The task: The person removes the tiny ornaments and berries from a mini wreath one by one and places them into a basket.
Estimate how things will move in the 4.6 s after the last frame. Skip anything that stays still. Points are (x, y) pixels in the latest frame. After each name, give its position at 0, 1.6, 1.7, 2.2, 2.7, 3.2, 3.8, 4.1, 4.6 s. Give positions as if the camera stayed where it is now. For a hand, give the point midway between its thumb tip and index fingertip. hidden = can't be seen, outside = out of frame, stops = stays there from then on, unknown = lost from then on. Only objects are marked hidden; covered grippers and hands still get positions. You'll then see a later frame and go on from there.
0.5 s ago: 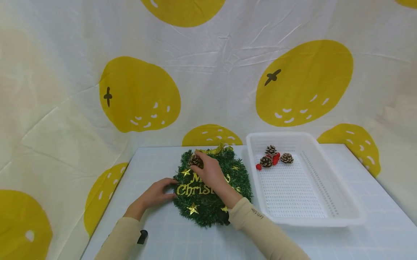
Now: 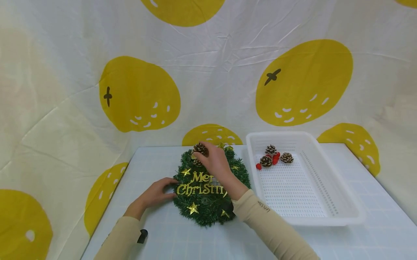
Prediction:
brown pine cone: (201, 149) (251, 128) (255, 130) (269, 137) (271, 144) (269, 145) (260, 157) stops
right hand: (195, 148) (248, 125) (252, 126) (267, 135) (269, 142) (266, 144) (266, 141) (264, 139) (263, 138)

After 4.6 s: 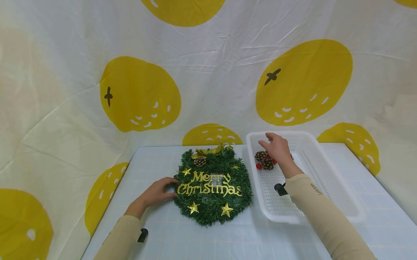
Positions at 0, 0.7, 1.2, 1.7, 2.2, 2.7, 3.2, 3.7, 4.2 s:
right hand: (264, 138) (253, 127) (241, 125) (233, 127) (224, 131) (211, 138) (203, 144) (199, 149) (197, 157)

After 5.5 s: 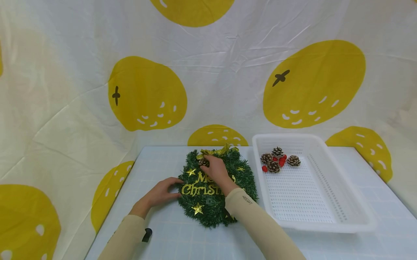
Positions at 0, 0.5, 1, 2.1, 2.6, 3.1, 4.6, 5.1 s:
brown pine cone: (205, 162) (204, 162) (205, 162) (213, 140) (229, 130) (246, 128) (275, 141) (273, 146)
right hand: (201, 162) (201, 162) (200, 161) (209, 139) (225, 128) (243, 125) (275, 140) (273, 145)

